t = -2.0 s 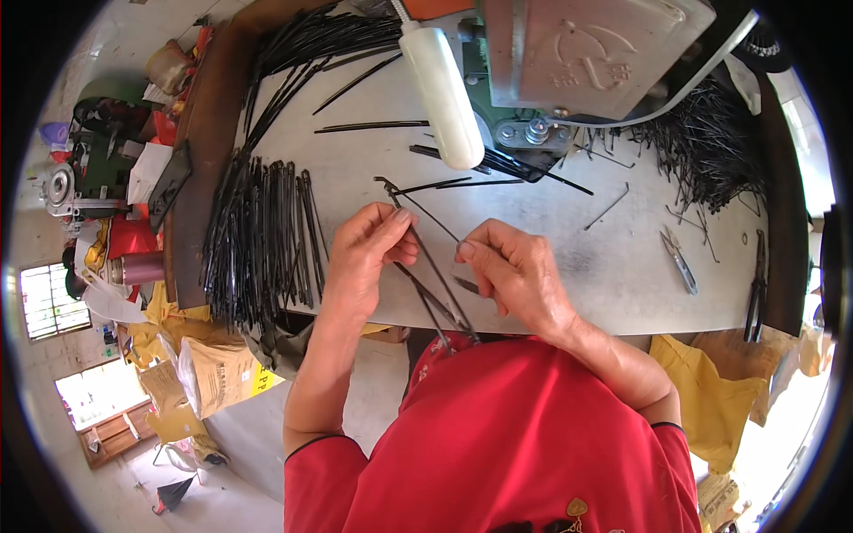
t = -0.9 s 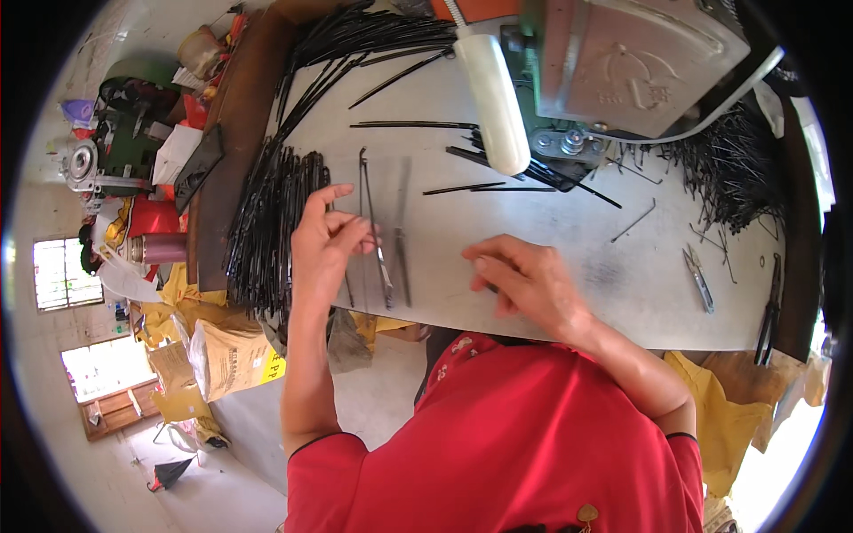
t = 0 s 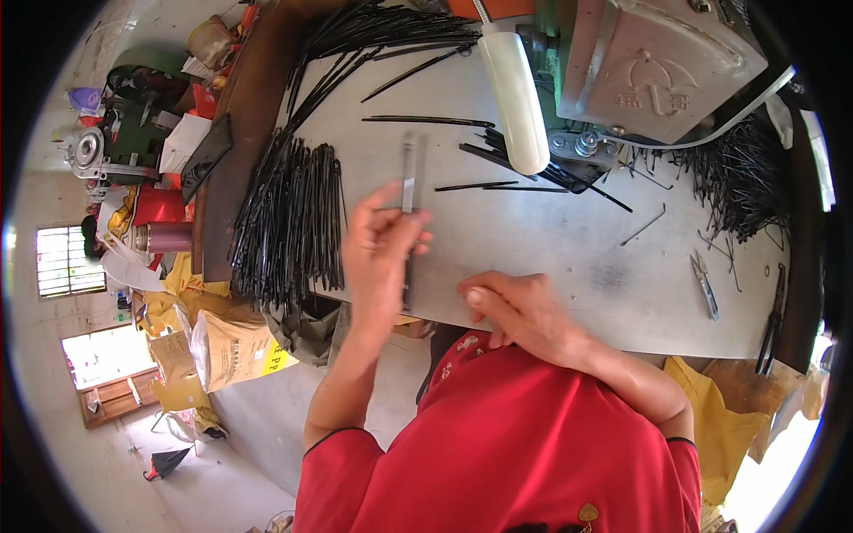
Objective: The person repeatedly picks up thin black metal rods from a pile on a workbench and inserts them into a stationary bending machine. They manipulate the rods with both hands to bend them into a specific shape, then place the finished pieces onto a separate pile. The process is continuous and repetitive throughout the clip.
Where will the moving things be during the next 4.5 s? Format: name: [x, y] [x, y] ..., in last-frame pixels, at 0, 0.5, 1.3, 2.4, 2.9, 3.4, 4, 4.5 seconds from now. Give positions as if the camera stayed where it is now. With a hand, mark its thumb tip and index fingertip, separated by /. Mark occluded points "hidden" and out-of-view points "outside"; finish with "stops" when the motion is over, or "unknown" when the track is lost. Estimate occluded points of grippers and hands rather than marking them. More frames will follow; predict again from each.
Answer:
short black channel rod: [525, 188] [525, 188] [520, 165] [548, 169] [550, 171] stops
short thin hooked wire: [644, 227] [636, 223] [593, 175] [593, 161] [593, 162] [590, 161] stops
left hand: [412, 220]/[393, 189] [385, 208]/[383, 178] [531, 153]/[532, 140] [566, 151]/[568, 138] [567, 152]/[567, 138] stops
right hand: [478, 296]/[477, 297] [650, 233]/[642, 221] [590, 199]/[593, 199] [600, 192]/[603, 173] [602, 194]/[604, 172] [599, 194]/[601, 167] [597, 198]/[598, 180] [594, 201]/[597, 178]

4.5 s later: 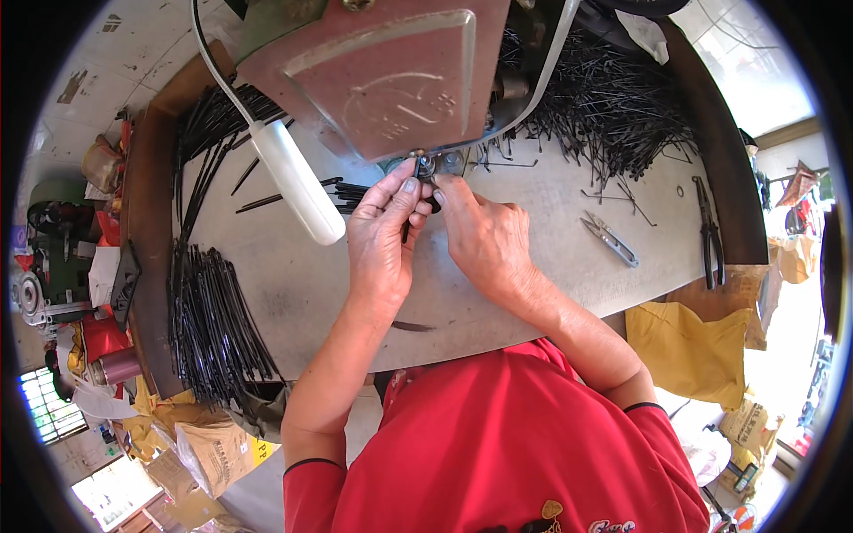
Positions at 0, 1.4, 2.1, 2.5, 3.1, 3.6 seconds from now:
long black channel rod: [276, 199] [277, 199] [408, 245] [406, 247] [403, 254] [391, 254]
short black channel rod: [411, 201] hidden [447, 206] [448, 206] [447, 205] [459, 199]
left hand: [414, 184]/[413, 165] [312, 187]/[314, 171] [410, 180]/[409, 160] [408, 184]/[410, 166] [413, 178]/[413, 165] [408, 179]/[400, 164]
right hand: [457, 211]/[451, 189] [492, 275]/[458, 240] [439, 188]/[430, 190] [441, 185]/[433, 184] [439, 186]/[440, 186] [441, 173]/[434, 186]

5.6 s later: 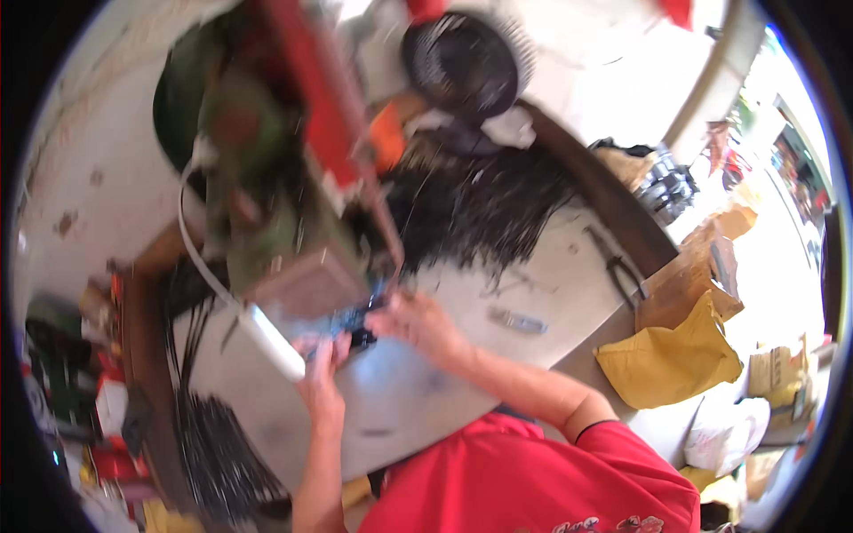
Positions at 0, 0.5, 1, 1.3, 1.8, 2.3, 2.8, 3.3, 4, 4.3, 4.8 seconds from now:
long black channel rod: hidden [316, 336] [314, 338] [317, 329] [310, 337] [341, 389] [359, 378] [352, 378] stops
long thin black wire rod: hidden hidden hidden hidden hidden hidden [421, 383] [404, 376] [410, 376] [416, 368] [415, 370]
left hand: [320, 339]/[311, 339] [322, 331]/[314, 331] [322, 329]/[315, 330] [324, 324]/[310, 323] [287, 335]/[291, 328] [301, 340]/[308, 335] [345, 324]/[343, 319] stops
right hand: [390, 300]/[380, 298] [398, 289]/[390, 293] [397, 290]/[389, 293] [396, 277]/[388, 284] [439, 278]/[437, 274] [532, 240]/[524, 233] [375, 335]/[381, 337] [360, 319]/[359, 324] stops

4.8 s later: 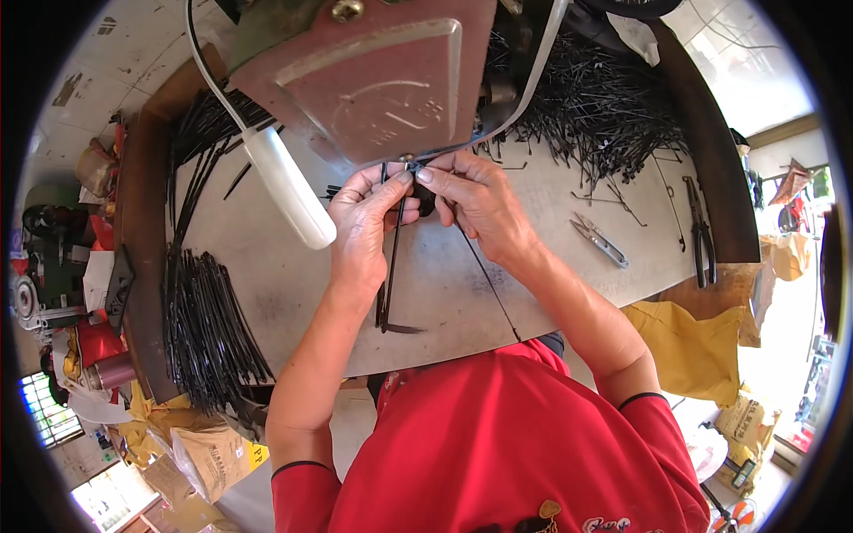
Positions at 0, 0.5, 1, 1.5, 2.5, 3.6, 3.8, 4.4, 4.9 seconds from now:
long black channel rod: [395, 251] [391, 249] [401, 252] [442, 261] [434, 254] [241, 338] stops
short black channel rod: hidden hidden hidden hidden hidden [389, 228] [350, 217] [395, 200] [393, 198]
short thin hooked wire: [507, 168] [507, 168] [507, 168] [507, 168] [507, 168] [506, 194] [506, 185] [427, 180] [423, 177]
left hand: [405, 175]/[403, 169] [403, 173]/[399, 168] [410, 190]/[402, 193] [425, 195]/[413, 199] [414, 177]/[392, 188] [379, 233]/[380, 226] [369, 233]/[369, 218] [399, 184]/[399, 168] [393, 191]/[399, 169]
right hand: [430, 171]/[424, 179] [427, 172]/[423, 180] [432, 189]/[433, 201] [444, 195]/[437, 206] [434, 179]/[426, 193] [530, 199]/[533, 190] [516, 206]/[515, 201] [447, 203]/[440, 183] [448, 204]/[439, 181]

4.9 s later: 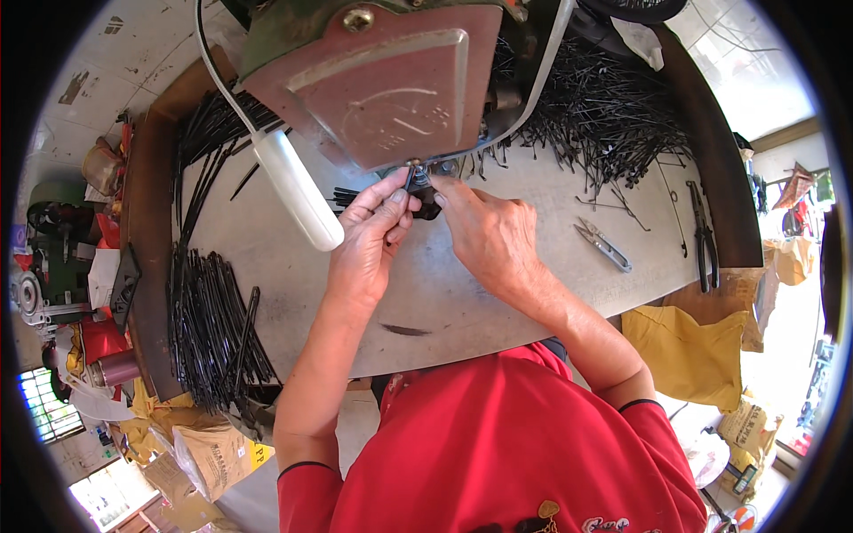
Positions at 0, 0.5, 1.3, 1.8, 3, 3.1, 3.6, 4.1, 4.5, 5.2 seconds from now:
long black channel rod: [251, 173] [251, 173] [251, 173] [251, 173] [251, 173] [251, 173] [251, 173] [251, 173] [260, 166] [399, 254]
short black channel rod: [400, 201] [401, 200] [400, 201] [401, 201] [407, 203] [408, 203] [399, 189] [443, 218] [445, 216] [448, 212]
left hand: [401, 194]/[406, 173] [403, 193]/[407, 172] [402, 193]/[405, 172] [402, 195]/[407, 174] [408, 199]/[409, 175] [408, 198]/[410, 175] [401, 191]/[410, 174] [438, 224]/[442, 209] [291, 149]/[290, 138] [404, 200]/[403, 176]
right hand: [455, 208]/[446, 185] [449, 203]/[445, 184] [448, 208]/[446, 184] [450, 207]/[446, 184] [451, 209]/[443, 183] [450, 209]/[443, 184] [454, 199]/[446, 191] [479, 225]/[470, 205] [521, 278]/[471, 235] [443, 191]/[431, 191]

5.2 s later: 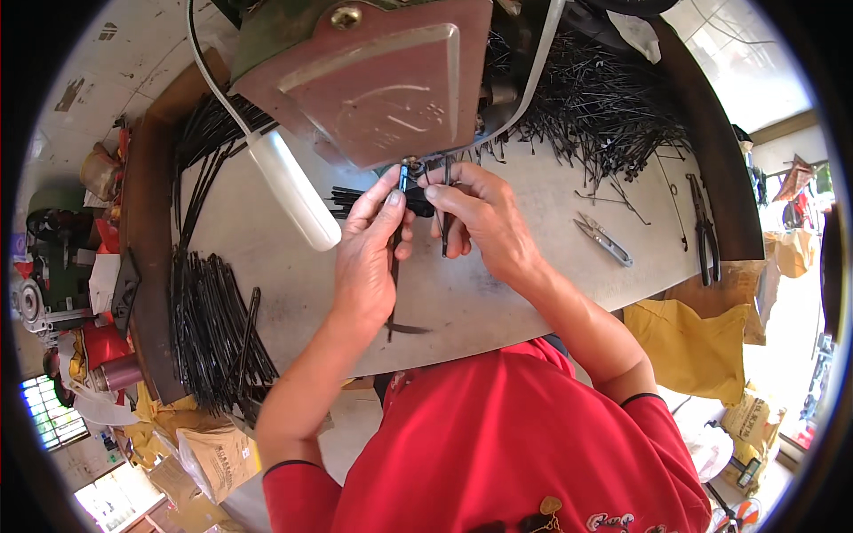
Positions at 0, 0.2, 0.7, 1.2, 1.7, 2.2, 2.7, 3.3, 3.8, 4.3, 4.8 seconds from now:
long black channel rod: [396, 253] [405, 251] [406, 252] [409, 250] [414, 248] [416, 253] [392, 252] [390, 250] [387, 256] [432, 260] [414, 222]
short black channel rod: [445, 209] [444, 208] [443, 211] [439, 210] [440, 209] [442, 207] [442, 209] [444, 208] [451, 208] [423, 207] [443, 194]
left hand: [401, 198]/[400, 174] [405, 193]/[401, 170] [408, 196]/[405, 173] [408, 196]/[406, 172] [409, 196]/[406, 171] [407, 196]/[406, 172] [403, 191]/[402, 172] [403, 191]/[403, 173] [403, 188]/[399, 172] [423, 235]/[417, 213] [397, 241]/[383, 204]
right hand: [439, 188]/[428, 189] [435, 188]/[427, 186] [438, 192]/[433, 194] [433, 194]/[429, 192] [433, 196]/[430, 190] [433, 194]/[431, 192] [432, 193]/[429, 197] [435, 190]/[429, 192] [434, 185]/[434, 194] [424, 198]/[420, 197] [447, 188]/[448, 185]

